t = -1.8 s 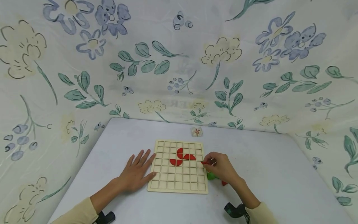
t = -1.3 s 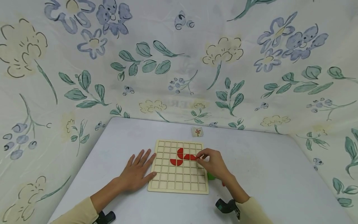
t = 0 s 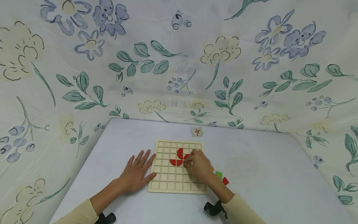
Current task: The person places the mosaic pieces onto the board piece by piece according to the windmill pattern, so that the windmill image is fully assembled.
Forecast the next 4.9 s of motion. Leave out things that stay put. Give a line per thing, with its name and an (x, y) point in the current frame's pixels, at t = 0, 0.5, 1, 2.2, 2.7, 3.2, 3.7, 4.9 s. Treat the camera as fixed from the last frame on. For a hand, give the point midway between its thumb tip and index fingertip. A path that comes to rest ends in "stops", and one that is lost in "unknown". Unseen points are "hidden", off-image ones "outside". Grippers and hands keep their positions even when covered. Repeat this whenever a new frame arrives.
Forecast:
red quarter-circle mosaic piece: (225, 181) hidden hidden (228, 181) (225, 173) (215, 167) (211, 163) (189, 169)
right hand: (181, 164) (191, 166) (202, 172) (223, 184) (218, 175) (210, 169) (206, 164) (185, 168)

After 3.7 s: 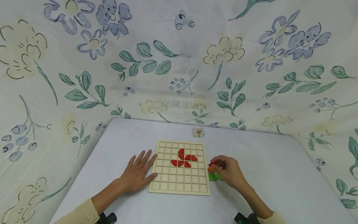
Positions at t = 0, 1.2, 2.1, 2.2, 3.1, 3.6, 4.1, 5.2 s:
red quarter-circle mosaic piece: (213, 164) (191, 170) (187, 171) stops
green square mosaic piece: (213, 177) (213, 177) (213, 177) (213, 177) (213, 177) (213, 177) (213, 178) (205, 179)
right hand: (208, 165) (187, 168) (186, 170) (188, 170) (206, 170) (206, 173) (208, 181) (200, 180)

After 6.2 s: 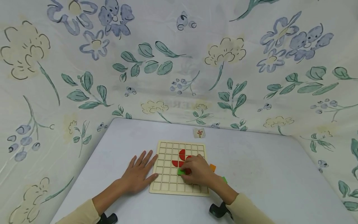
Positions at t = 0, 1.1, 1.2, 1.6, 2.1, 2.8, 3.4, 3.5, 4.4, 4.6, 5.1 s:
orange square mosaic piece: (213, 168) (213, 168) (213, 168) (213, 168) (213, 168) (206, 167) (186, 174) (184, 176) (181, 179) stops
right hand: (177, 174) (193, 170) (196, 169) (206, 168) (207, 169) (200, 168) (181, 176) (178, 177) (177, 181) stops

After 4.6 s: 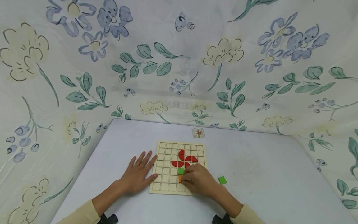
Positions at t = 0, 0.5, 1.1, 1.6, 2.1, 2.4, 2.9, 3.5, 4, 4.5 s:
green square mosaic piece: (222, 180) (222, 180) (222, 180) (222, 180) (222, 180) (222, 180) (222, 183) (201, 184) (181, 187) hidden
right hand: (178, 183) (177, 182) (183, 182) (197, 183) (210, 183) (214, 184) (214, 184) (193, 187) (175, 191) (172, 191)

